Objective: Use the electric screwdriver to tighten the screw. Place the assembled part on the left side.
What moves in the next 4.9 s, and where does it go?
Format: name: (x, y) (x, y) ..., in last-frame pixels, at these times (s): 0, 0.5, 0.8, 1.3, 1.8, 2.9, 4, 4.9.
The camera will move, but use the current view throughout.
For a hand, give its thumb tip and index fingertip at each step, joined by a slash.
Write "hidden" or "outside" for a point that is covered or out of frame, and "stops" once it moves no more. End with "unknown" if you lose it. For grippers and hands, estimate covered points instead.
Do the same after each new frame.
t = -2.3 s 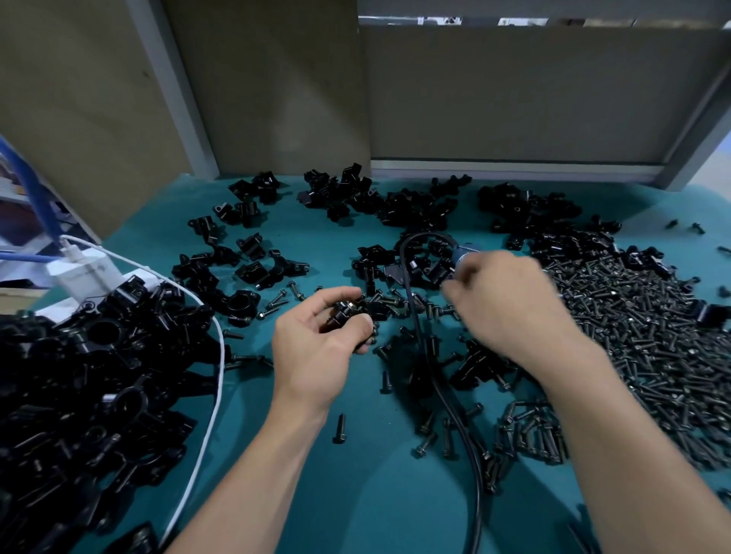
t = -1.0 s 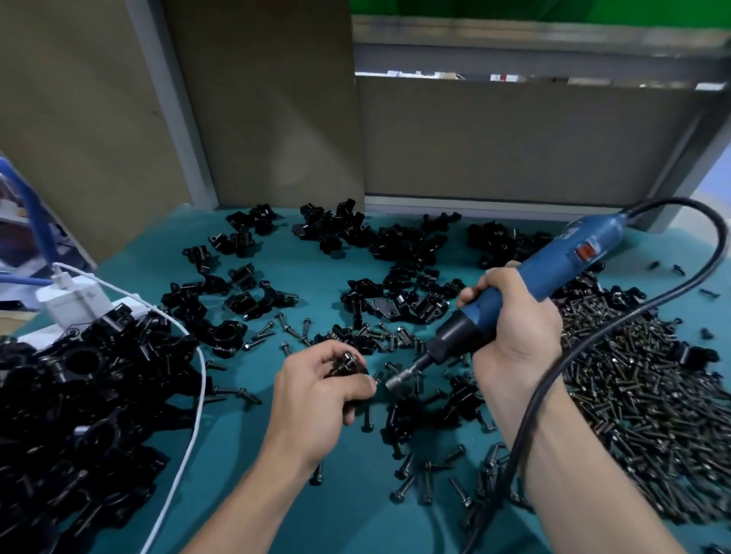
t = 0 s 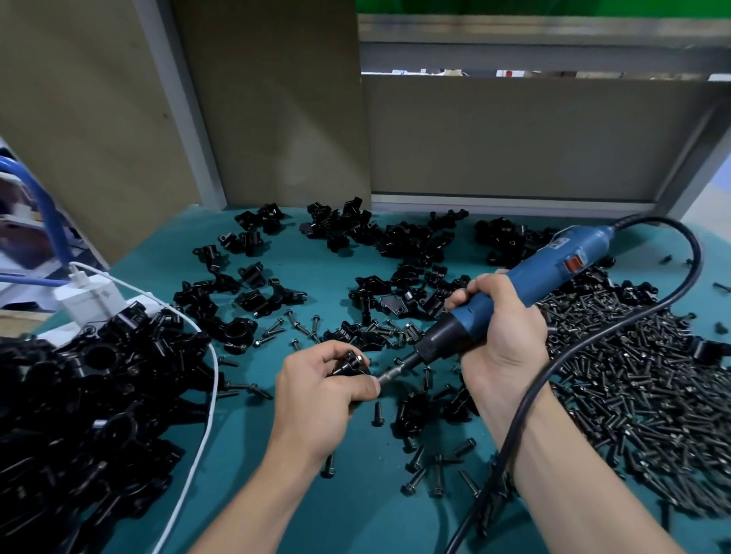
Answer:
black plastic clamp with screws: (351, 366) (348, 367) (347, 365) (362, 380) (360, 383) (355, 381) (357, 384) (345, 374)
left hand: (379, 390)/(373, 370) (377, 391)/(371, 368) (378, 386)/(370, 367) (380, 394)/(381, 387) (385, 411)/(381, 386) (378, 406)/(375, 385) (387, 412)/(382, 389) (346, 345)/(354, 367)
right hand: (464, 283)/(488, 281) (462, 288)/(485, 287) (461, 287)/(484, 283) (473, 289)/(490, 274) (483, 279)/(503, 273) (463, 285)/(485, 285) (462, 282)/(481, 272) (486, 283)/(496, 280)

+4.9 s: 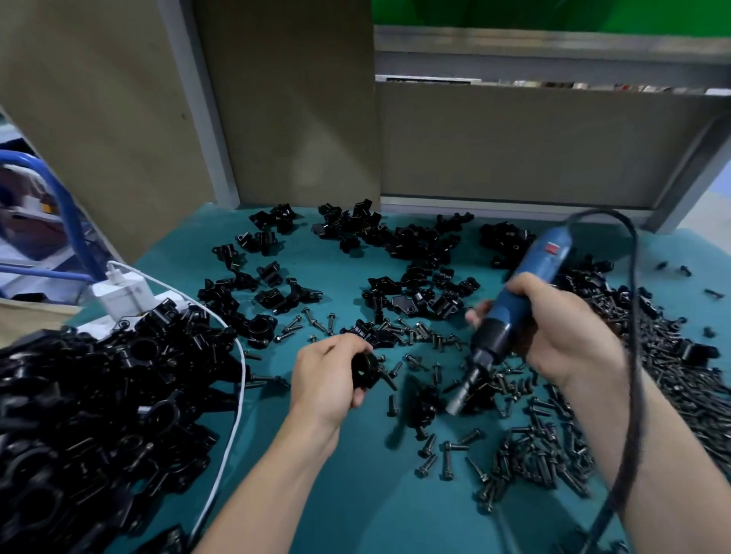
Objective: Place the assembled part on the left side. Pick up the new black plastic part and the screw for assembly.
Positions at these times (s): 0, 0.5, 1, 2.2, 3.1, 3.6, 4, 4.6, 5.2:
blue electric screwdriver: (516, 299) (511, 343) hidden (500, 365) (500, 365) (500, 365) (500, 365) (553, 381) (548, 374)
black plastic clamp with screws: (364, 369) (334, 332) (94, 305) hidden hidden hidden hidden hidden hidden
black plastic clamp body: hidden hidden hidden hidden (379, 302) (390, 338) (369, 332) (344, 334) (353, 334)
black plastic clamp half: hidden hidden hidden hidden hidden hidden hidden (423, 407) (427, 371)
left hand: (365, 343)/(372, 363) (324, 307)/(334, 303) (98, 290)/(76, 256) (367, 329)/(354, 291) (388, 308)/(376, 280) (392, 340)/(408, 321) (359, 328)/(373, 317) (355, 334)/(360, 329) (365, 336)/(372, 330)
right hand: (494, 288)/(503, 284) (483, 346)/(532, 332) (109, 317)/(92, 290) (415, 313)/(407, 277) (388, 323)/(372, 310) (409, 353)/(402, 337) (414, 369)/(411, 354) (482, 370)/(471, 340) (428, 362)/(413, 365)

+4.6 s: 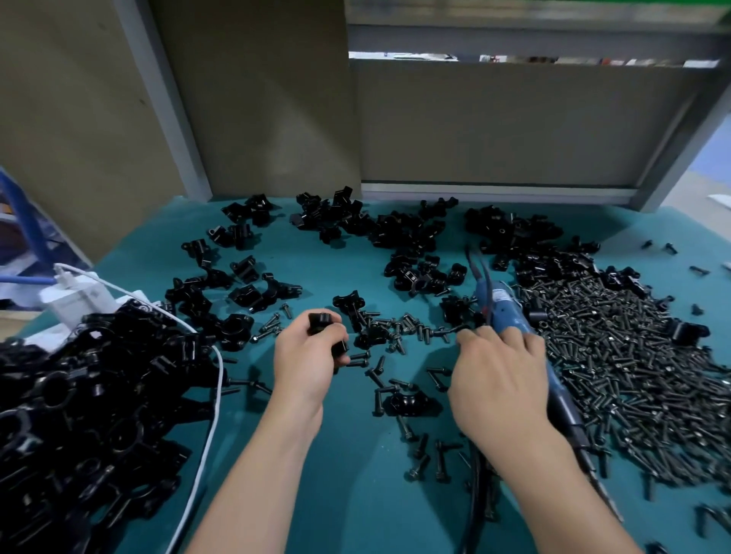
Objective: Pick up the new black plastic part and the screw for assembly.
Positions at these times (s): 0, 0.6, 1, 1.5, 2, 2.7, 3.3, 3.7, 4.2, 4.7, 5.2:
blue electric screwdriver: (546, 371) (534, 352) stops
black plastic clamp body: (326, 331) (335, 331) (333, 330) (371, 351) (368, 348) (316, 321) (310, 322) (320, 320) (341, 319) (354, 323) (363, 334)
black plastic clamp half: (411, 403) (415, 365) (425, 364) (401, 340) (389, 341) hidden hidden hidden hidden hidden hidden
black plastic clamp half: hidden hidden hidden hidden hidden hidden hidden (423, 274) (396, 287) (379, 322) (380, 331)
left hand: (337, 330)/(342, 325) (347, 332)/(354, 326) (348, 334)/(355, 328) (386, 363)/(388, 359) (388, 369)/(390, 369) (331, 329)/(328, 298) (327, 331)/(323, 301) (332, 324)/(329, 297) (353, 335)/(355, 301) (369, 346)/(376, 306) (362, 376)/(382, 320)
right hand: (472, 362)/(459, 331) (415, 357)/(399, 360) (426, 368)/(401, 343) (398, 350)/(404, 328) (394, 354)/(395, 330) (431, 332)/(405, 285) (442, 308)/(426, 305) (447, 289)/(434, 266) (412, 292)/(397, 263) (386, 333)/(355, 309) (376, 346)/(356, 312)

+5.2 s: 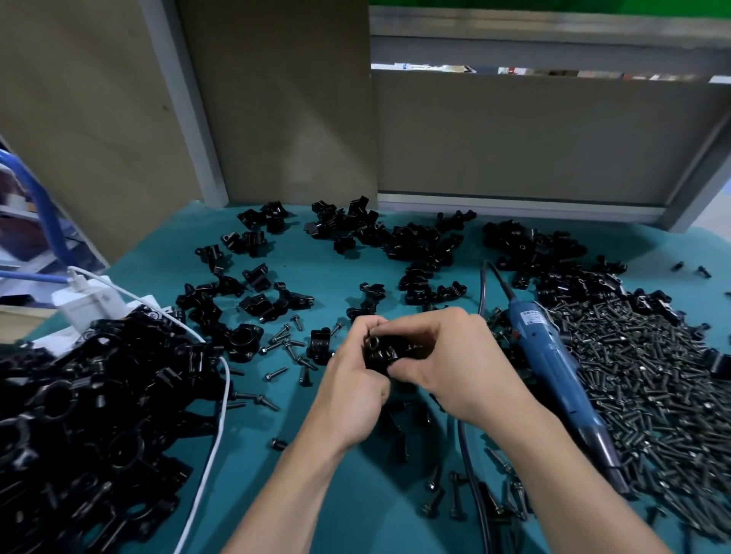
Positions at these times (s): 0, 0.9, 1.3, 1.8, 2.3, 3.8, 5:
black plastic clamp body: (376, 352) (374, 326) (354, 328) (371, 341) (370, 343) (372, 347) (373, 353)
black plastic clamp half: (394, 350) (386, 331) (368, 328) (386, 335) (385, 335) (386, 337) (388, 343)
dark metal screw: hidden hidden hidden (417, 325) (398, 339) (393, 339) (397, 344)
left hand: (373, 397)/(396, 338) (388, 321)/(393, 308) (365, 323)/(367, 310) (398, 344)/(393, 320) (405, 343)/(396, 322) (400, 349)/(394, 311) (402, 357)/(402, 320)
right hand: (390, 366)/(370, 328) (401, 348)/(398, 292) (416, 397)/(404, 400) (411, 315)/(415, 309) (396, 335)/(400, 326) (393, 324)/(401, 349) (398, 326)/(417, 366)

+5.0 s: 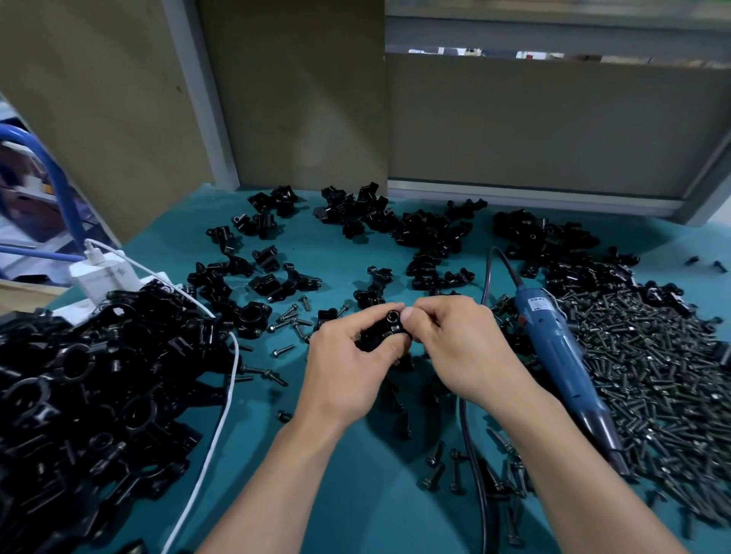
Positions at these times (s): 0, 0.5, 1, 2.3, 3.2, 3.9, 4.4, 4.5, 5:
black plastic clamp body: (379, 331) (376, 333) (379, 331) (345, 321) (360, 325) (377, 328) (377, 334) (380, 337) (381, 342)
black plastic clamp half: (394, 322) (391, 325) (394, 323) (359, 323) (375, 324) (393, 328) (391, 332) (395, 336) (396, 340)
dark metal screw: hidden hidden hidden (395, 354) (414, 325) (412, 331) (402, 330) stops
left hand: (408, 337)/(408, 300) (396, 340)/(407, 309) (399, 336)/(406, 313) (361, 312)/(362, 312) (385, 331)/(377, 311) (411, 354)/(399, 321) (415, 360)/(404, 325) (411, 366)/(406, 330) (407, 369)/(407, 336)
right hand: (404, 306)/(422, 346) (404, 312)/(410, 345) (406, 307)/(409, 333) (402, 348)/(394, 357) (427, 319)/(418, 313) (412, 326)/(423, 323) (405, 326)/(407, 337) (413, 333)/(402, 338) (406, 330)/(418, 354)

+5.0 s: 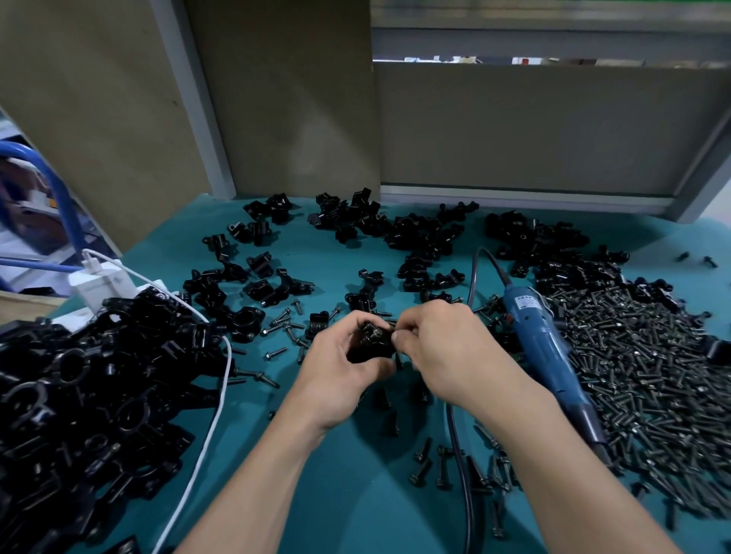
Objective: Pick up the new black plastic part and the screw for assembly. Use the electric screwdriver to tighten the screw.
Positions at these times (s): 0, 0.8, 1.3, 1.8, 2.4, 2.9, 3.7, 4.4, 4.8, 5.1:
blue electric screwdriver: (553, 366) (553, 366) (553, 366) (553, 366) (553, 366) (553, 366) (501, 244) (515, 257) (512, 243) (502, 254)
black plastic clamp body: (369, 343) (373, 343) (372, 338) (371, 337) (368, 334) (357, 340) (356, 341) (359, 347) (361, 346) (354, 347)
black plastic clamp half: (384, 340) (386, 340) (384, 336) (383, 334) (381, 331) (370, 329) hidden hidden hidden hidden
dark metal screw: (393, 334) (394, 331) (394, 328) (392, 328) (394, 327) (384, 321) hidden hidden hidden hidden
left hand: (396, 368)/(394, 336) (396, 362)/(395, 337) (392, 356)/(391, 326) (395, 358)/(393, 328) (391, 356)/(392, 323) (376, 332)/(383, 326) (361, 331)/(354, 335) (369, 344)/(372, 349) (378, 346)/(380, 345) (371, 347)/(374, 346)
right hand: (394, 330)/(405, 353) (397, 330)/(405, 353) (400, 324)/(405, 347) (399, 320)/(415, 353) (398, 321)/(413, 346) (476, 285)/(484, 294) (494, 245)/(484, 239) (475, 249)/(490, 248) (471, 242)/(488, 232) (467, 251)/(486, 252)

